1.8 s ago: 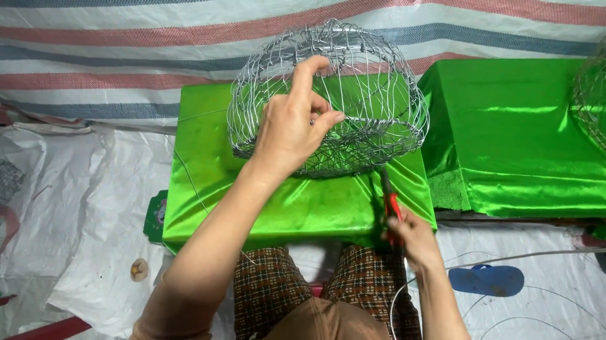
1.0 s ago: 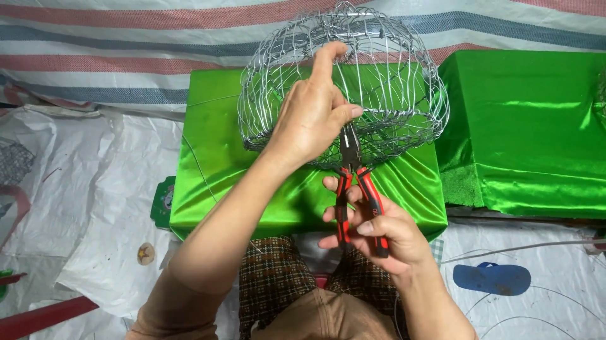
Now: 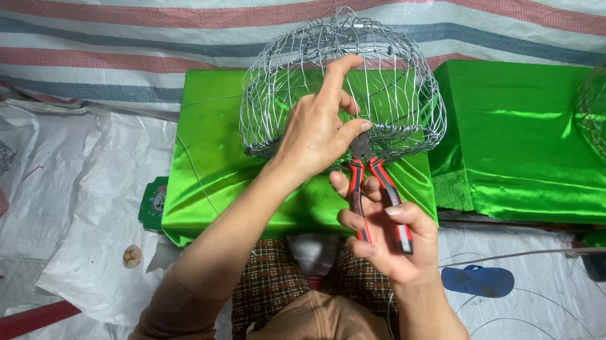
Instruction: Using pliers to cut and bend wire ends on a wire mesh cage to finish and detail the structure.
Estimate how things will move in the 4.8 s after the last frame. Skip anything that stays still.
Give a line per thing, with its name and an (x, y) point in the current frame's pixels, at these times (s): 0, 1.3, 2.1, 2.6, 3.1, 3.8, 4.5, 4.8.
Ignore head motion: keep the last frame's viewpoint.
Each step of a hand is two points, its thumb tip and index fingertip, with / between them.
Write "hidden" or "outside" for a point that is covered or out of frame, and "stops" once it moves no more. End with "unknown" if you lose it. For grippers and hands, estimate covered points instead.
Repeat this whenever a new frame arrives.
red and black pliers: (367, 176) (420, 174) (454, 162) (437, 163) (420, 163) (438, 197) (404, 204) (402, 206)
left hand: (356, 126)/(355, 59) (381, 125)/(393, 88) (375, 111)/(385, 79) (370, 109)/(382, 77) (369, 105)/(384, 87) (380, 110)/(400, 96) (384, 133)/(392, 120) (387, 132)/(392, 121)
right hand: (391, 213)/(371, 183) (444, 195)/(447, 194) (467, 165)/(460, 139) (455, 169)/(442, 140) (446, 171)/(456, 163) (449, 253)/(430, 224) (424, 253)/(394, 222) (422, 252)/(397, 224)

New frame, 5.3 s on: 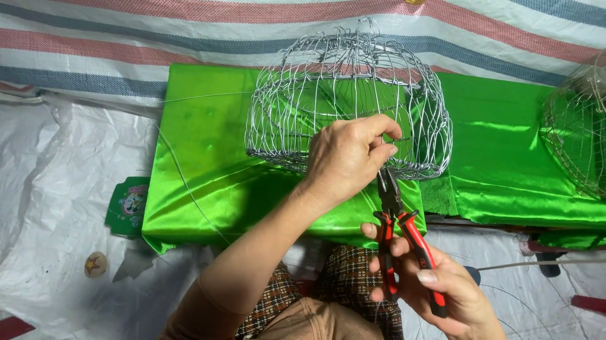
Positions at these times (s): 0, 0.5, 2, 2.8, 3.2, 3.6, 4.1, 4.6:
silver wire mesh cage: (347, 107) (348, 108) (347, 107) (342, 94) (346, 94) (346, 97) stops
red and black pliers: (400, 229) (399, 240) (397, 221) (430, 181) (432, 159) (446, 159) (436, 154) (429, 158)
left hand: (388, 146)/(394, 138) (390, 155)/(395, 148) (397, 146)/(400, 140) (379, 103)/(383, 98) (386, 103)/(391, 104) (385, 104)/(389, 106) (384, 101)/(389, 103) (381, 108)/(385, 105)
right hand: (422, 280)/(398, 256) (433, 296)/(403, 278) (384, 264)/(378, 243) (439, 181)/(438, 169) (441, 152)/(444, 135) (460, 146)/(460, 129) (428, 143)/(449, 122) (454, 159)/(465, 151)

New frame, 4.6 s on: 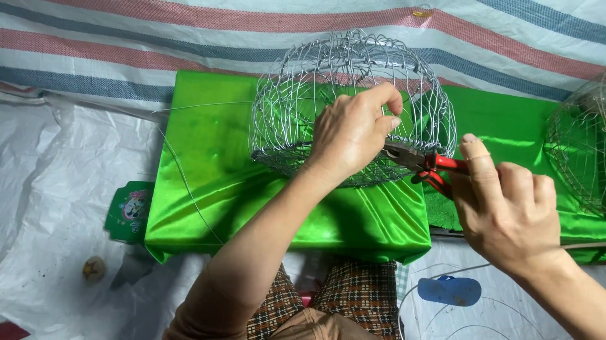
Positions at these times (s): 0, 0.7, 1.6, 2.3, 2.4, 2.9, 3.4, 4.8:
silver wire mesh cage: (353, 110) (356, 117) (354, 112) (350, 124) (352, 123) (360, 124) (366, 128) (367, 131)
red and black pliers: (436, 168) (446, 177) (445, 181) (424, 203) (423, 206) (414, 215) (404, 209) (447, 206)
left hand: (390, 119)/(394, 116) (391, 127)/(418, 110) (387, 148)/(410, 131) (376, 166)/(387, 159) (376, 167)/(386, 161) (382, 170)/(394, 155) (380, 172)/(395, 158) (396, 182)/(405, 176)
right hand: (460, 170)/(471, 162) (477, 223)/(464, 205) (466, 183)/(464, 172) (429, 221)/(428, 200) (424, 222)/(425, 204) (412, 234)/(413, 214) (399, 223)/(406, 209) (467, 243)/(466, 242)

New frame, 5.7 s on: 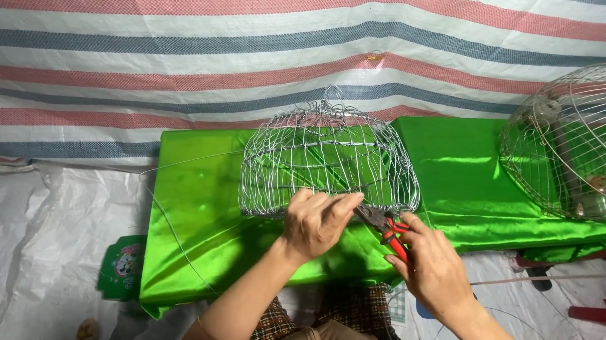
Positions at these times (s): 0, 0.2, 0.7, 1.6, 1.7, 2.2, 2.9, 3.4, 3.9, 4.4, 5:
red and black pliers: (391, 233) (400, 239) (422, 234) (382, 268) (375, 265) (368, 258) (373, 260) (382, 271) (411, 282) (421, 233) (413, 218)
left hand: (355, 198)/(358, 195) (356, 209)/(362, 204) (374, 231)/(378, 222) (346, 205)/(349, 188) (346, 206)/(349, 188) (349, 211)/(356, 193) (352, 212)/(351, 200) (363, 255)/(356, 220) (355, 211)/(357, 213) (356, 200)/(355, 181) (360, 194)/(360, 172)
right hand: (388, 258)/(404, 237) (400, 261)/(409, 219) (430, 255)/(466, 271) (381, 314)/(373, 305) (371, 313)/(366, 302) (362, 305)/(356, 293) (372, 305)/(363, 297) (394, 308)/(374, 298) (388, 324)/(400, 311) (445, 254)/(423, 228) (441, 223)/(448, 206)

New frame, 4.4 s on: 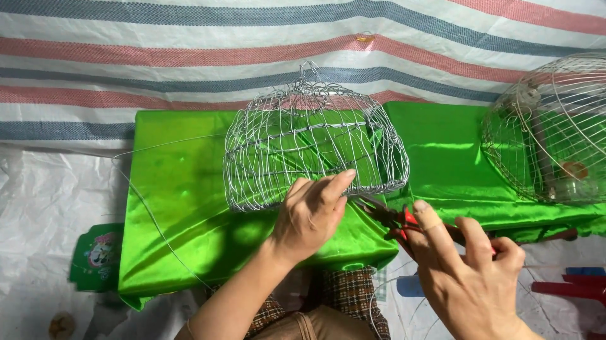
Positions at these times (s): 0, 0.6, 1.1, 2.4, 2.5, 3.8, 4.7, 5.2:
silver wire mesh cage: (316, 148) (317, 144) (315, 140) (311, 142) (312, 145) (314, 145) (320, 134) (327, 142)
red and black pliers: (407, 225) (401, 210) (402, 194) (388, 237) (396, 242) (395, 180) (357, 231) (352, 239)
left hand: (343, 192)/(348, 173) (347, 185)/(351, 164) (352, 159)/(356, 160) (343, 180)/(341, 154) (344, 183)/(345, 162) (357, 176)/(370, 157) (327, 168)/(335, 150) (331, 180)/(341, 166)
right hand: (430, 244)/(410, 220) (428, 214)/(436, 199) (440, 203)/(408, 151) (405, 287)/(390, 271) (402, 296)/(395, 282) (448, 168)/(456, 168) (355, 274)/(353, 274) (352, 284)/(348, 283)

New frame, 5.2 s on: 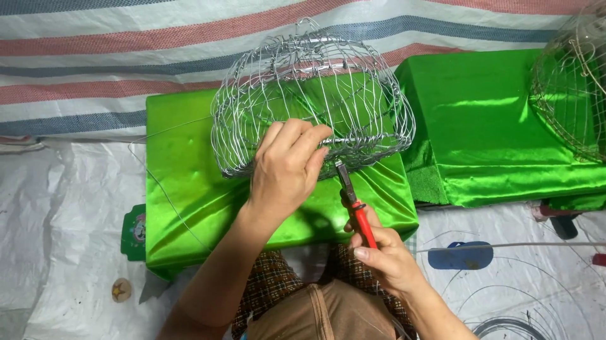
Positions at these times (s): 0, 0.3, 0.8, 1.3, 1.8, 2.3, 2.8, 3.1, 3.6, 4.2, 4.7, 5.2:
silver wire mesh cage: (312, 106) (312, 111) (309, 108) (303, 132) (299, 164) (306, 172) (313, 188) (322, 197) (297, 171) (311, 170) (316, 172) (318, 173)
red and black pliers: (357, 210) (357, 214) (368, 214) (373, 237) (377, 297) (378, 309) (395, 310) (390, 317) (354, 291) (353, 283) (353, 287) (360, 288)
left hand: (322, 149)/(329, 132) (322, 153)/(325, 142) (313, 152)/(321, 135) (335, 187)/(317, 187) (337, 244)/(318, 238) (339, 261)/(328, 266) (299, 165)/(252, 118) (313, 167)/(313, 135) (284, 187)/(281, 167) (311, 265)/(304, 249) (316, 267)/(311, 256) (324, 273)/(322, 259)
right hand: (355, 256)/(353, 255) (354, 260)/(351, 261) (357, 257)/(356, 254) (370, 286)/(368, 285) outside outside outside outside (358, 325)/(356, 322) (356, 315)/(352, 312) (352, 319)/(348, 313) (360, 320)/(355, 317)

